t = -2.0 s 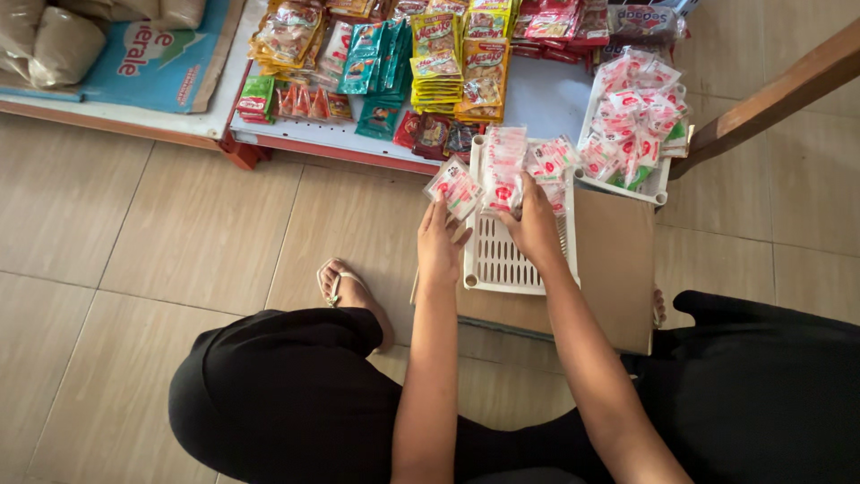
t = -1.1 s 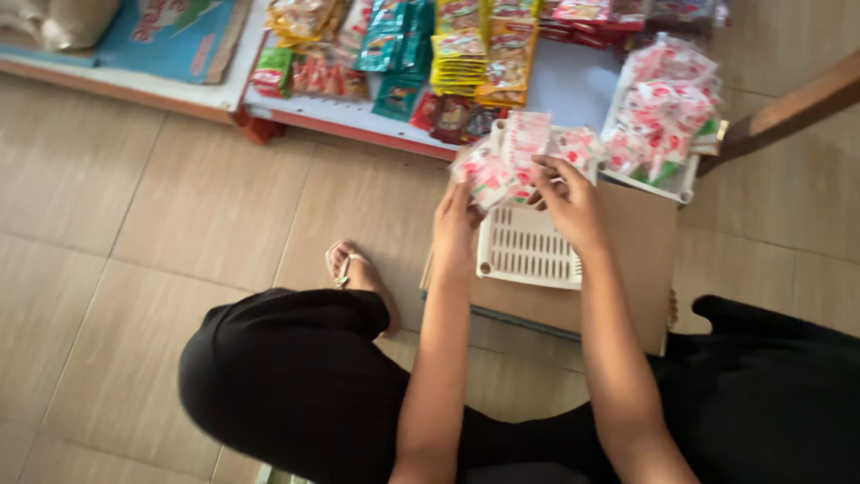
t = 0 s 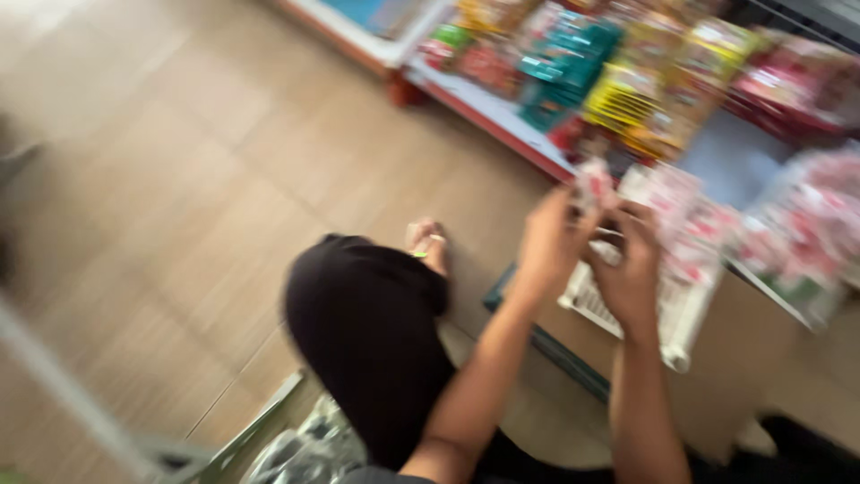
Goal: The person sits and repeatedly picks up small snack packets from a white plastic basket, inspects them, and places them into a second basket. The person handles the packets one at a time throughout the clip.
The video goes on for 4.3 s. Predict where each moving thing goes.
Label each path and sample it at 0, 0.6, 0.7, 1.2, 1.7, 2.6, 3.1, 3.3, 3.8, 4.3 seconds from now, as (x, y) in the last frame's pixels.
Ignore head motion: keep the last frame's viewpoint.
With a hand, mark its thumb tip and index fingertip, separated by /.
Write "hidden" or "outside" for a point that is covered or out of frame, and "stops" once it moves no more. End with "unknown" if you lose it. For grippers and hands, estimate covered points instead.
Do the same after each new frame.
white and red Ajinomoto packet: (595, 187) (707, 231) (718, 231) (726, 228) (675, 232) (652, 232) (662, 240) (662, 240) (662, 240) hidden
white and red Ajinomoto packet: (709, 229) (709, 229) (709, 229) (709, 229) (709, 229) (709, 229) (709, 229) (713, 214) (710, 219) (686, 233)
left hand: (600, 210)/(588, 185) (660, 233)/(648, 200) (668, 242)/(652, 206) (657, 233)/(648, 197) (593, 244)/(603, 220) (595, 242)/(609, 222) (636, 232)/(642, 221) (644, 234)/(649, 222) (647, 228)/(654, 216) (674, 243)/(671, 217)
right hand: (580, 246)/(597, 212) (675, 241)/(671, 241) (682, 238)/(679, 247) (676, 250)/(682, 241) (640, 247)/(657, 237) (621, 247)/(663, 235) (701, 237)/(738, 228) (682, 229)/(742, 207) (733, 229)/(735, 226) (729, 233)/(718, 227)

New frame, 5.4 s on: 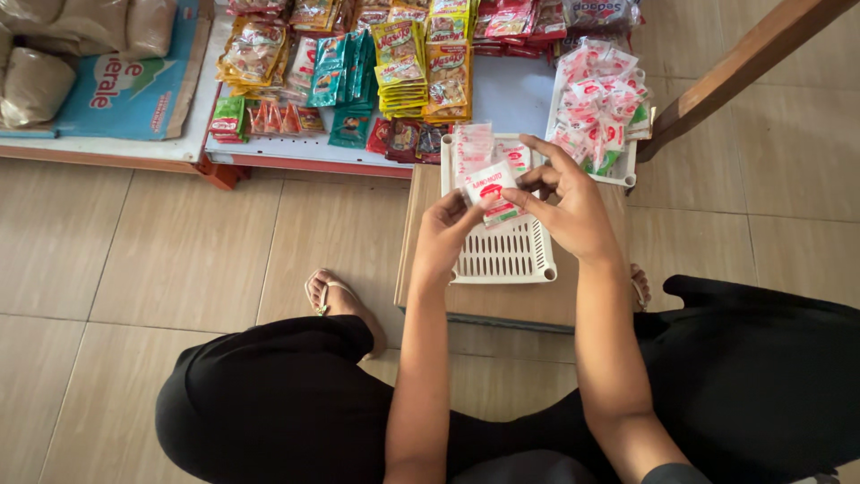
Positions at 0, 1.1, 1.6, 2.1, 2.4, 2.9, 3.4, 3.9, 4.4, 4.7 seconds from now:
white and red Ajinomoto packet: (492, 194) (466, 199) (475, 202) (477, 205) (475, 204) (475, 200) (474, 213) stops
white and red Ajinomoto packet: (515, 157) (515, 157) (515, 157) (515, 157) (515, 157) (515, 157) (515, 157) (520, 165) (475, 167) (464, 180)
left hand: (485, 202)/(487, 189) (461, 200)/(453, 181) (443, 190)/(448, 176) (448, 225)/(440, 188) (448, 219)/(446, 189) (454, 208)/(449, 188) (450, 193)/(450, 182) (450, 192)/(454, 181) (446, 183)/(461, 178) (451, 188)/(453, 182)
right hand: (507, 197)/(522, 141) (509, 197)/(513, 191) (493, 209)/(499, 206) (489, 211)/(499, 202) (475, 222)/(500, 190) (475, 220)/(498, 181) (521, 187)/(523, 157) (525, 181)/(524, 171) (496, 186)/(493, 171) (488, 186)/(488, 161)

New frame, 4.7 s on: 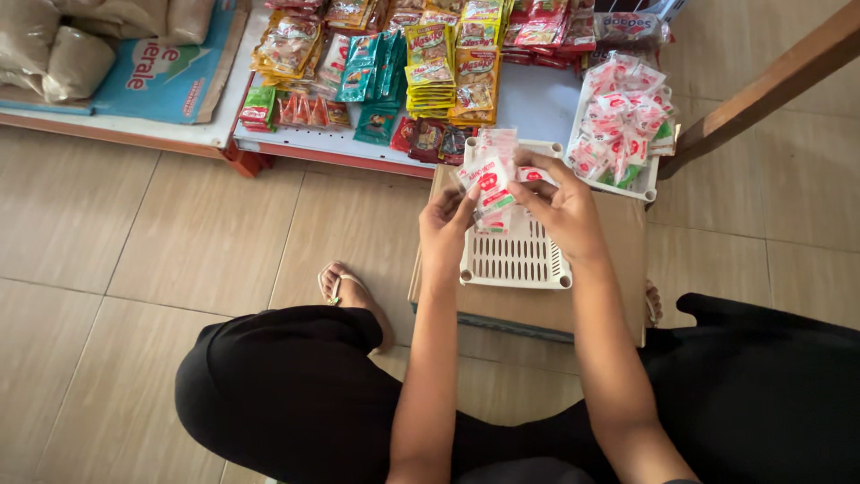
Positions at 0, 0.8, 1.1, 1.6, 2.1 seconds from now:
white and red Ajinomoto packet: (489, 184) (497, 189) (502, 193) (503, 203) (495, 213)
left hand: (473, 191)/(476, 185) (491, 203)/(487, 192) (492, 203)/(490, 198) (439, 201)/(445, 192) (451, 215)/(458, 206)
right hand: (513, 192)/(515, 167) (512, 201)/(514, 190) (511, 202)/(513, 196) (507, 213)/(513, 211) (498, 227)/(516, 202)

